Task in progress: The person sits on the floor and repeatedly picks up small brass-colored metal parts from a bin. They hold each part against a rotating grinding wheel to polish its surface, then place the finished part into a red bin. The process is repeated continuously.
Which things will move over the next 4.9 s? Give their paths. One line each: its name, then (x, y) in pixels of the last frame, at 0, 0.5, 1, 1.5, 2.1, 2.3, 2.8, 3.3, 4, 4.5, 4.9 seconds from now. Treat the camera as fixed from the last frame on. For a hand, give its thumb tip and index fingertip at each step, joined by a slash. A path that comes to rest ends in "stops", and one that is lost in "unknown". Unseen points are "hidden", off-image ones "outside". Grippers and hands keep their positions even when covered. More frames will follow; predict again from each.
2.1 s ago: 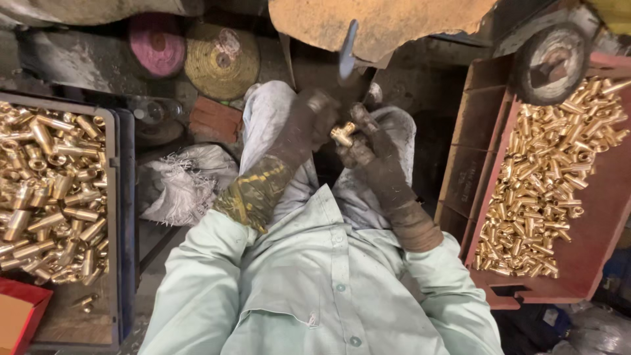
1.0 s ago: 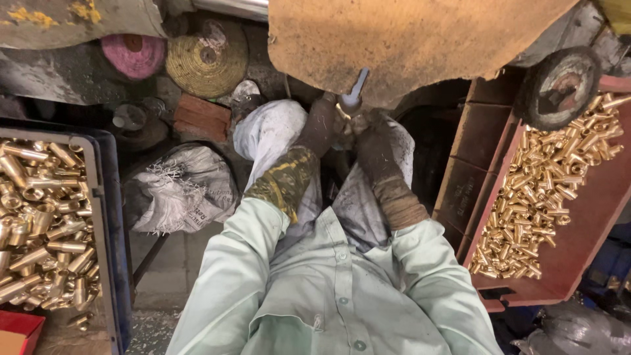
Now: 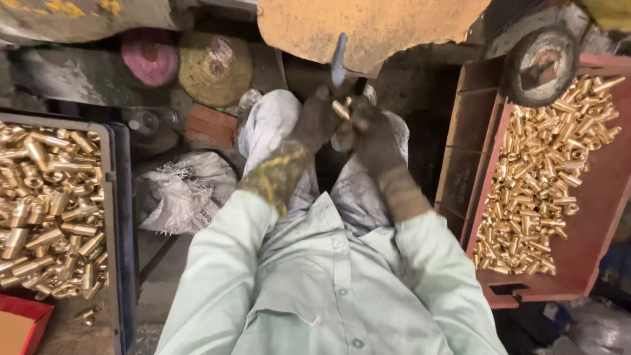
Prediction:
small brass tee fitting: (341, 109) (339, 191) (342, 132) (341, 107) (345, 117) (344, 116) (335, 107) (338, 112) (346, 184) (346, 142) (345, 116)
left hand: (327, 92)/(344, 97) (337, 190)/(333, 167) (331, 119)/(338, 110) (334, 97)/(337, 97) (337, 98)/(336, 98) (335, 98)/(337, 91) (328, 97)/(330, 97) (334, 105)/(337, 93) (315, 167)/(312, 155) (338, 150)/(337, 148) (332, 101)/(330, 101)
right hand: (347, 121)/(344, 108) (324, 218)/(329, 172) (329, 150)/(337, 122) (329, 118)/(334, 113) (336, 125)/(347, 107) (342, 124)/(348, 103) (325, 115)/(331, 108) (337, 112)/(336, 115) (352, 187)/(343, 169) (339, 149)/(352, 113) (340, 113)/(349, 104)

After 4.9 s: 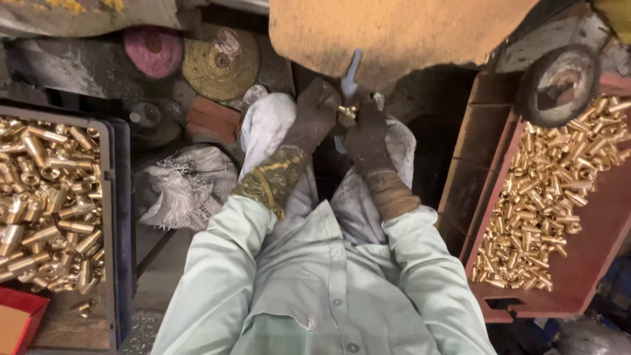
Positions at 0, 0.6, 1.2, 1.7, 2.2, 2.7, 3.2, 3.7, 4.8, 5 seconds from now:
small brass tee fitting: (347, 111) (347, 109) (343, 105) (342, 105) (341, 104) (351, 156) (350, 136) (346, 104) (337, 123) (336, 105)
left hand: (335, 95)/(332, 96) (334, 93)/(337, 92) (332, 88)/(333, 87) (332, 85)/(332, 84) (330, 94)/(332, 96) (331, 154)/(334, 143) (335, 141)/(331, 120) (335, 88)/(336, 84) (323, 128)/(319, 119) (324, 108)/(322, 104)
right hand: (343, 109)/(352, 99) (340, 111)/(348, 117) (344, 111)/(350, 90) (336, 110)/(348, 98) (337, 115)/(343, 110) (341, 166)/(356, 129) (348, 147)/(365, 105) (341, 110)/(345, 100) (330, 141)/(326, 132) (330, 120)/(328, 113)

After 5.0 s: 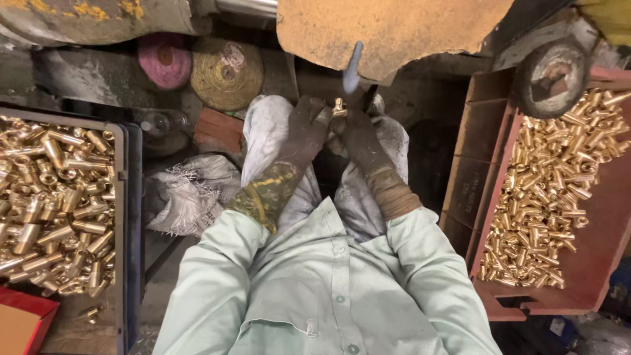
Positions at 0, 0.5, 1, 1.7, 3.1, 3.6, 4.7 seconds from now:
small brass tee fitting: (339, 107) (338, 95) (334, 101) hidden hidden hidden hidden
brown lump of polishing compound: (543, 87) (543, 87) (543, 87) (543, 87) (543, 87) (566, 88) (360, 149)
left hand: (328, 111)/(325, 107) (335, 98)/(331, 99) (329, 106)/(323, 105) (15, 223)/(18, 226) (235, 174)/(226, 166) (283, 163)/(279, 151) (353, 155)/(349, 148)
right hand: (334, 123)/(332, 116) (339, 109)/(337, 108) (340, 122)/(333, 113) (332, 154)/(323, 145) (567, 111)/(618, 88) (547, 88)/(587, 60) (362, 156)/(360, 132)

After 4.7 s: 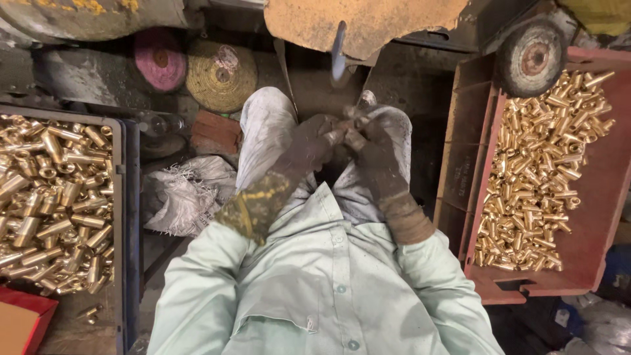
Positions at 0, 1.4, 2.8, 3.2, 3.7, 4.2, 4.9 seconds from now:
small brass tee fitting: hidden hidden hidden hidden (393, 169) (352, 150) (345, 114)
brown lump of polishing compound: (347, 128) (432, 89) hidden hidden hidden (538, 65) (538, 65)
left hand: (341, 135)/(338, 131) (323, 124)/(326, 115) (303, 136)/(303, 129) (294, 139)/(295, 134) (379, 143)/(393, 144) (317, 141)/(342, 136) (331, 109)/(330, 108)
right hand: (348, 133)/(346, 111) (430, 89)/(452, 62) (491, 179)/(506, 151) (512, 167)/(524, 157) (406, 161)/(412, 129) (352, 164)/(357, 140) (346, 119)/(348, 99)

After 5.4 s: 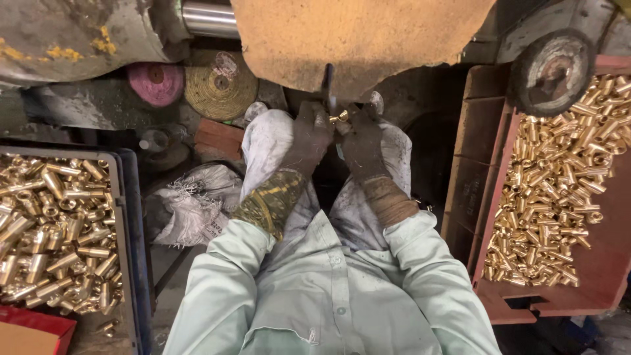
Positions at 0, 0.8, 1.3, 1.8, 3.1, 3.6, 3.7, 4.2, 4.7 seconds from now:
small brass tee fitting: (338, 117) (343, 117) (347, 117) (344, 126) (350, 134) (349, 128) (349, 127) (348, 120) (345, 126)
left hand: (330, 117)/(328, 112) (330, 134)/(331, 102) (331, 113)/(329, 113) (318, 106)/(315, 114) (331, 113)/(324, 95) (335, 126)/(322, 105) (330, 103)/(334, 113) (332, 107)/(337, 109) (340, 115)/(336, 104)
right hand: (342, 122)/(346, 108) (352, 138)/(349, 139) (349, 123)/(348, 116) (349, 119)/(348, 113) (352, 120)/(349, 108) (355, 142)/(355, 134) (354, 141)/(356, 137) (350, 130)/(349, 102) (354, 139)/(359, 134)

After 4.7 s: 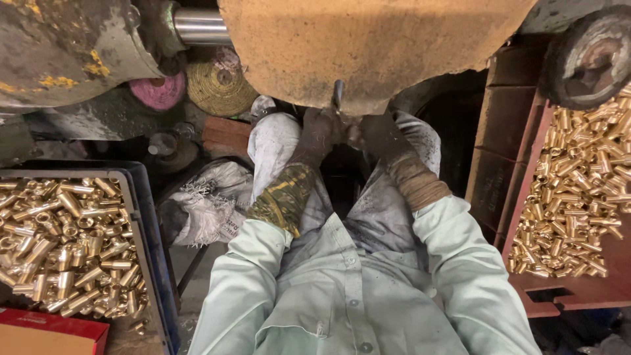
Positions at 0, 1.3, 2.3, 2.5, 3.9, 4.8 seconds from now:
small brass tee fitting: (347, 122) (345, 201) (337, 141) (343, 143) (334, 169) (341, 111)
brown lump of polishing compound: (589, 73) (576, 80) (349, 108) (354, 112) (573, 69) (573, 69)
left hand: (340, 112)/(336, 100) (329, 201)/(334, 187) (321, 140)/(322, 135) (326, 141)/(326, 135) (321, 140)/(320, 132) (328, 105)/(330, 95)
right hand: (357, 136)/(362, 130) (548, 94)/(606, 65) (341, 114)/(357, 104) (341, 120)/(362, 101) (355, 171)/(345, 159) (358, 136)/(362, 137)

